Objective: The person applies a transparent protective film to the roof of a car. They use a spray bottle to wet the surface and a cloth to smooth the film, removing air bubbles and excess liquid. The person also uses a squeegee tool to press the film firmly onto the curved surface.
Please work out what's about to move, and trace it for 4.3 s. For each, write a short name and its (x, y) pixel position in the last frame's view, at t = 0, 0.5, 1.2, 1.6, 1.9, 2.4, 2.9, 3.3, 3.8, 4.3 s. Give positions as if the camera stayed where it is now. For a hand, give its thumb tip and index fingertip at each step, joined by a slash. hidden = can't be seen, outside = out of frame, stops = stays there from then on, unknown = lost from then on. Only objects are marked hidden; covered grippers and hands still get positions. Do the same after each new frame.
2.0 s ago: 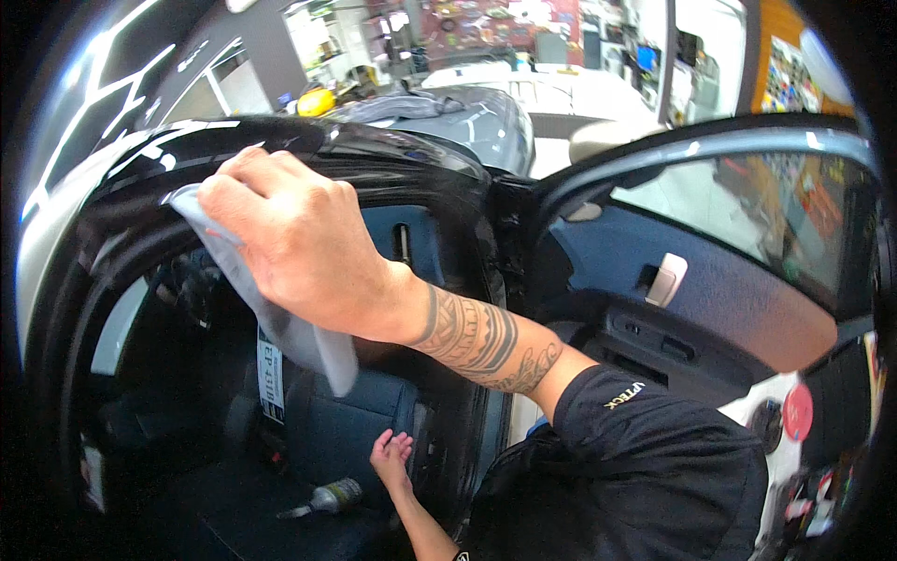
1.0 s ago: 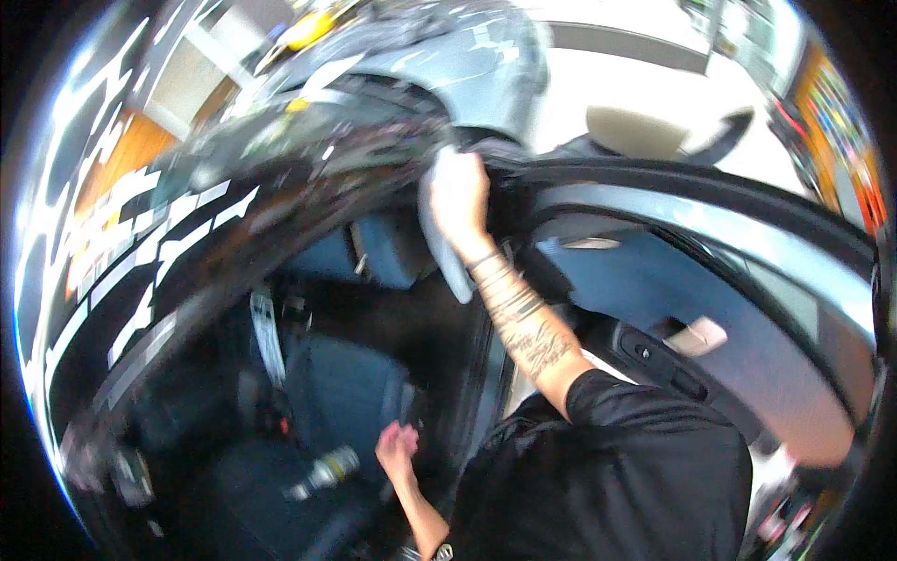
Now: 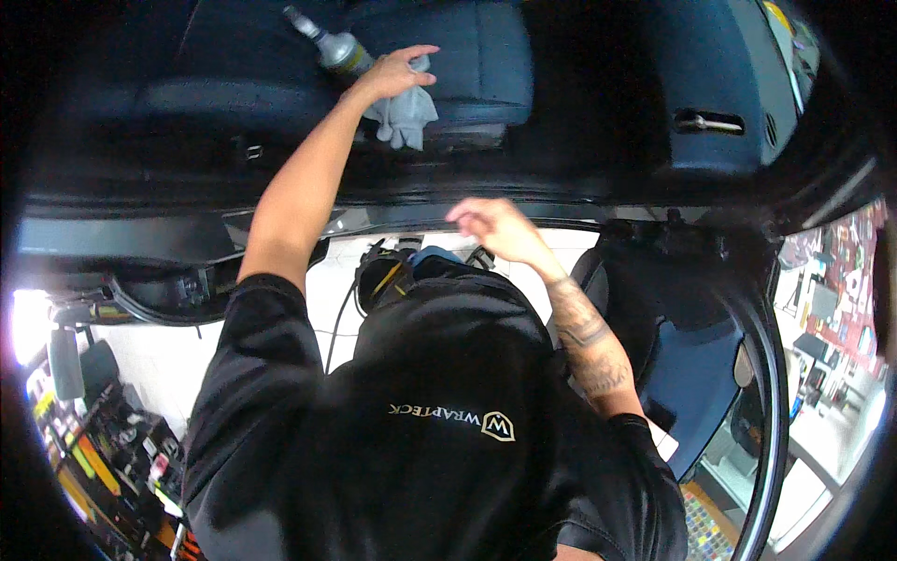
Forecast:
gray microfiber cloth: (404, 109) (298, 344) (410, 338) hidden hidden hidden hidden hidden hidden hidden
slim silver utility knife: hidden (371, 288) (397, 314) (386, 276) (468, 193) (542, 225) hidden hidden hidden hidden
left hand: (428, 81)/(425, 53) (327, 307)/(322, 294) (408, 327)/(397, 326) (394, 311)/(384, 313) (366, 296)/(359, 296) (334, 270)/(330, 268) (302, 265)/(306, 261) (297, 211)/(306, 212) unknown
right hand: (465, 226)/(453, 219) (380, 292)/(362, 283) (403, 305)/(400, 299) (383, 262)/(386, 254) (495, 195)/(488, 195) (541, 247)/(532, 231) unknown

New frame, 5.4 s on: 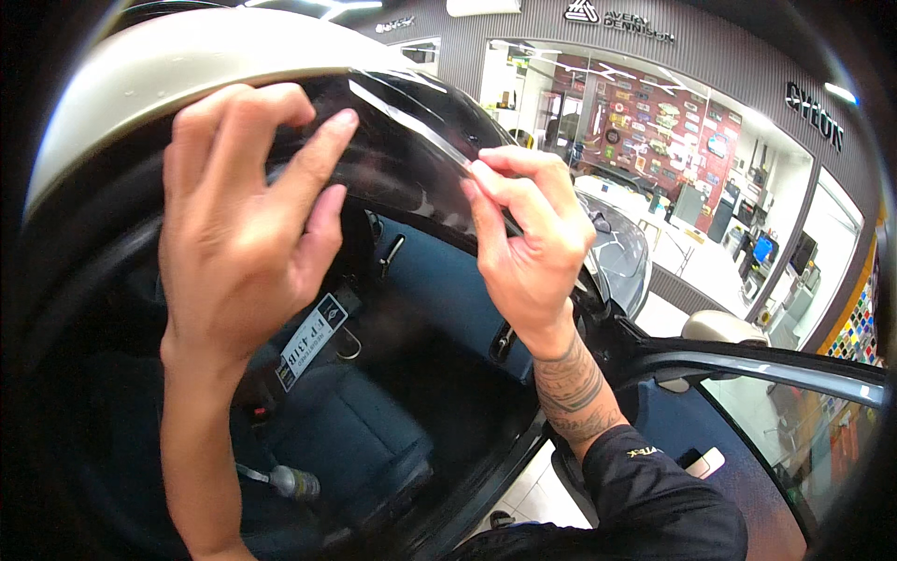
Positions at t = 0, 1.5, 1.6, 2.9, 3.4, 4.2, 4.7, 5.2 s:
slim silver utility knife: (443, 149) (517, 214) (517, 214) (560, 267) (572, 286) (584, 300) (589, 306) (590, 312)
left hand: (300, 194)/(345, 117) outside outside outside outside outside outside outside
right hand: (474, 182)/(480, 171) (535, 243)/(541, 234) (537, 244)/(541, 236) (573, 284)/(579, 277) (581, 301)/(588, 292) (592, 312)/(596, 307) (596, 315)/(600, 312) (596, 322)/(597, 317)

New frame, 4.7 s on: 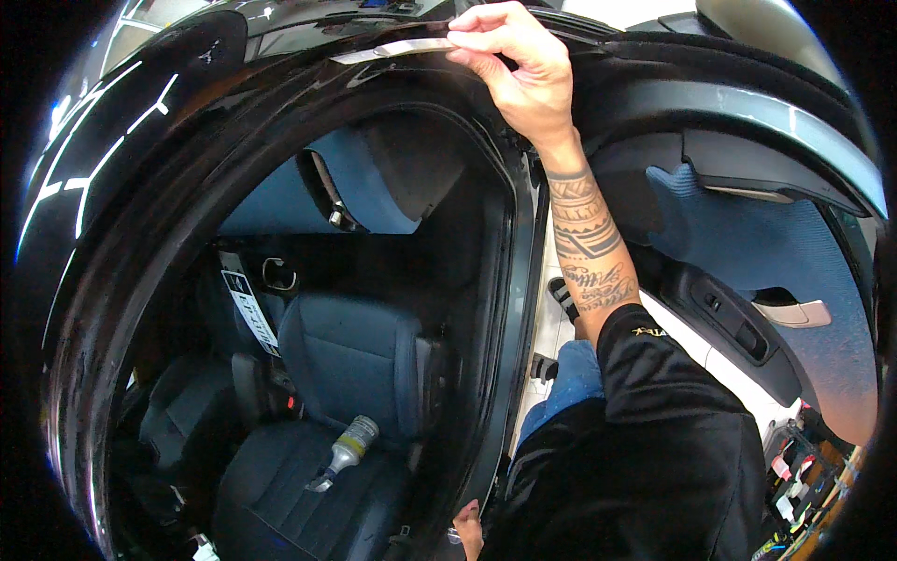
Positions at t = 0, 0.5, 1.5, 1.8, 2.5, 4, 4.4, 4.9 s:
slim silver utility knife: (418, 46) (444, 45) (485, 57) (490, 56) (513, 185) (555, 259) (548, 274) (513, 259)
strip of transparent film: (154, 231) (154, 231) (154, 231) (154, 231) (233, 183) (219, 216) (226, 366) (229, 323)
left hand: (475, 507)/(476, 501) (468, 504)/(469, 499) (455, 473)/(453, 467) (447, 411)/(446, 400) (482, 51)/(492, 50) (392, 185)/(396, 190) (403, 381)/(406, 385) (383, 424)/(363, 428)
right hand: (456, 49)/(455, 40) (475, 53)/(468, 45) (512, 69)/(512, 66) (510, 70)/(511, 68) (518, 200)/(523, 199) (570, 268)/(567, 269) (561, 278)/(561, 280) (537, 267)/(531, 271)

